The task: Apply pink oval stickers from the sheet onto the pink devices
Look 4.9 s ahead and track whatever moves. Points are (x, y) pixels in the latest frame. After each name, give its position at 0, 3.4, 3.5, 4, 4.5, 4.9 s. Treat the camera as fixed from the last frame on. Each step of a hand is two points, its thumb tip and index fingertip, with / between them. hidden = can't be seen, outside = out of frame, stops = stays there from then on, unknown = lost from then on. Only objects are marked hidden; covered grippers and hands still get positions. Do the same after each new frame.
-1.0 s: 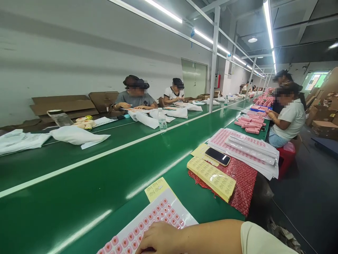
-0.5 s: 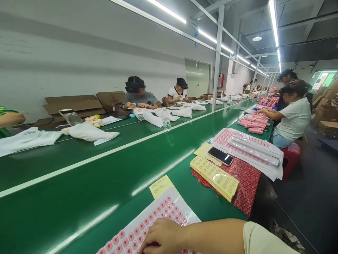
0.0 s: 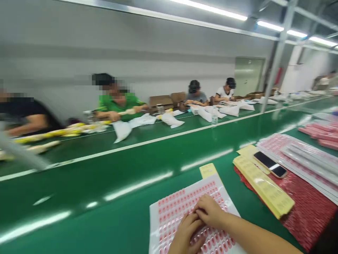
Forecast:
left hand: (202, 240)/(207, 222) (207, 222)/(210, 216) (207, 223)/(210, 217) (203, 231)/(208, 220) (201, 235)/(208, 222) (201, 235)/(208, 222)
right hand: (197, 212)/(193, 215) (203, 209)/(201, 207) (202, 209)/(200, 208) (199, 210)/(196, 215) stops

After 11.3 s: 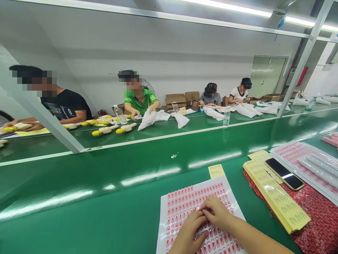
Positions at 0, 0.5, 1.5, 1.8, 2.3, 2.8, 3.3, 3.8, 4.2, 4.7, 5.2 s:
left hand: (204, 236)/(211, 220) (204, 236)/(211, 222) (204, 236)/(212, 222) (204, 236)/(212, 222) (205, 236)/(212, 222) (205, 235)/(213, 222) (205, 236)/(213, 225) stops

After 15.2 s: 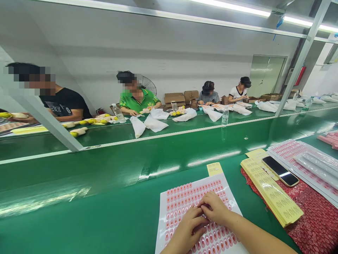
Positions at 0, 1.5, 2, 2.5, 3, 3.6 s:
left hand: (203, 232)/(212, 226) (204, 232)/(212, 226) (203, 231)/(212, 225) (205, 231)/(212, 225) (203, 225)/(209, 221) (203, 225)/(208, 207)

